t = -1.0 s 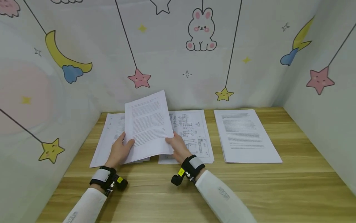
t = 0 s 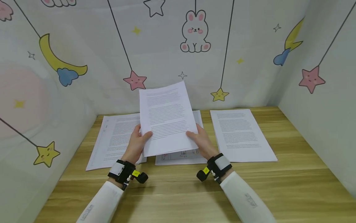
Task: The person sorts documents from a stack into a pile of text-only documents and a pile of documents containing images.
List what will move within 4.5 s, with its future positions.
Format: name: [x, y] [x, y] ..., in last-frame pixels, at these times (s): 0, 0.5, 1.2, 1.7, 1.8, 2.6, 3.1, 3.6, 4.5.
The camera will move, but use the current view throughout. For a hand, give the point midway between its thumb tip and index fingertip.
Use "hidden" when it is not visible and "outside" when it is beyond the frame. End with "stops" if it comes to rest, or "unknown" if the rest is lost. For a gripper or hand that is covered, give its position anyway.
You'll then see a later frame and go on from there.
printed text sheet: [166, 118] [181, 120] [204, 124] [218, 124] [221, 123] [236, 127] [239, 132] stops
left hand: [147, 127] [160, 127] [181, 131] [197, 134] [201, 134] [212, 144] [216, 148] [218, 151] [195, 135]
right hand: [184, 127] [199, 126] [219, 129] [235, 128] [239, 127] [254, 128] [257, 133] [254, 135] [228, 128]

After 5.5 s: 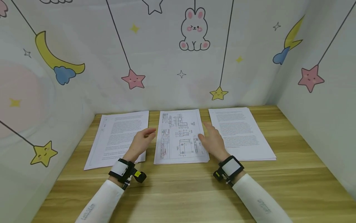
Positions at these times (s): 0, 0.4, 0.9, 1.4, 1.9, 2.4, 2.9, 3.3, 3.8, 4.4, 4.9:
printed text sheet: [121, 138] [121, 138] [121, 138] [121, 138] [121, 138] [125, 137] [128, 138] [130, 138] [134, 137] [135, 133] [144, 122]
left hand: [153, 131] [137, 132] [119, 134] [111, 140] [109, 141] [114, 143] [116, 144] [119, 145] [121, 145] [116, 140] [121, 131]
right hand: [198, 128] [185, 129] [165, 133] [152, 137] [145, 139] [148, 138] [150, 138] [148, 140] [147, 140] [151, 141] [162, 133]

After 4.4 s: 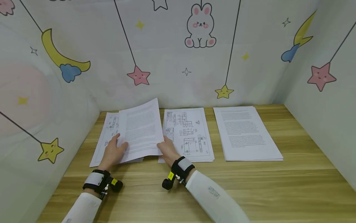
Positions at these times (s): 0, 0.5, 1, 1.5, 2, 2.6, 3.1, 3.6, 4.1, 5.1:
printed text sheet: [140, 131] [148, 121] [162, 116] [180, 119] [197, 118] [216, 118] [233, 124] [241, 128] [243, 131] [244, 133]
left hand: [121, 137] [125, 129] [142, 125] [160, 127] [178, 127] [195, 128] [212, 136] [221, 143] [222, 150] [203, 129]
right hand: [155, 139] [166, 131] [180, 130] [196, 127] [214, 127] [234, 126] [252, 131] [261, 134] [264, 136] [239, 127]

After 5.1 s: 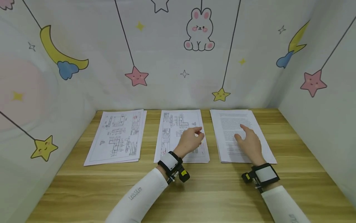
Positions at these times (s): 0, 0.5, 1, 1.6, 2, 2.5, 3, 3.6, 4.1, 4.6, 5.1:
technical drawing sheet with red stamp: [118, 136] [118, 136] [118, 136] [118, 136] [120, 136] [121, 136] [124, 137] [130, 137] [139, 125] [164, 118] [183, 125]
left hand: [199, 130] [160, 124] [121, 130] [98, 142] [100, 142] [104, 143] [108, 144] [117, 146] [116, 135] [139, 127] [157, 130]
right hand: [235, 129] [201, 124] [167, 127] [143, 135] [141, 135] [146, 136] [144, 137] [146, 140] [156, 132] [180, 126] [198, 131]

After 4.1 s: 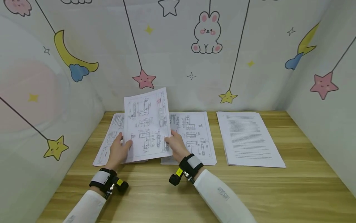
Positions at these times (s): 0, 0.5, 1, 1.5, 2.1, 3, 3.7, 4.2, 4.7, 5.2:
technical drawing sheet with red stamp: [146, 126] [171, 120] [190, 127] [190, 134] stops
technical drawing sheet: [113, 133] [113, 133] [113, 133] [113, 133] [113, 133] [113, 133] [113, 133] [113, 133] [127, 139] [132, 140]
left hand: [124, 136] [146, 129] [164, 132] [167, 137] [165, 141] [132, 133] [108, 141] [111, 144] [116, 146] [119, 146]
right hand: [163, 133] [187, 128] [204, 133] [205, 139] [205, 144] [180, 130] [157, 133] [151, 137] [154, 137] [153, 141]

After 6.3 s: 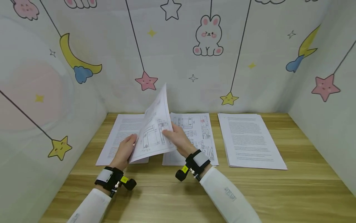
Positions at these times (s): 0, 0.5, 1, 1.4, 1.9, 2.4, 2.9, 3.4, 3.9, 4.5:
technical drawing sheet: [154, 129] [182, 132] [194, 136] [192, 137] stops
printed text sheet: [122, 134] [122, 134] [122, 134] [122, 134] [122, 134] [122, 134] [122, 134] [122, 134] [122, 134] [132, 139]
left hand: [133, 134] [155, 126] [169, 133] [168, 136] [167, 137] [163, 138] [143, 132] [116, 135] [111, 143] [118, 146]
right hand: [159, 126] [195, 126] [207, 136] [211, 139] [210, 142] [211, 142] [195, 131] [170, 127] [156, 134] [155, 137]

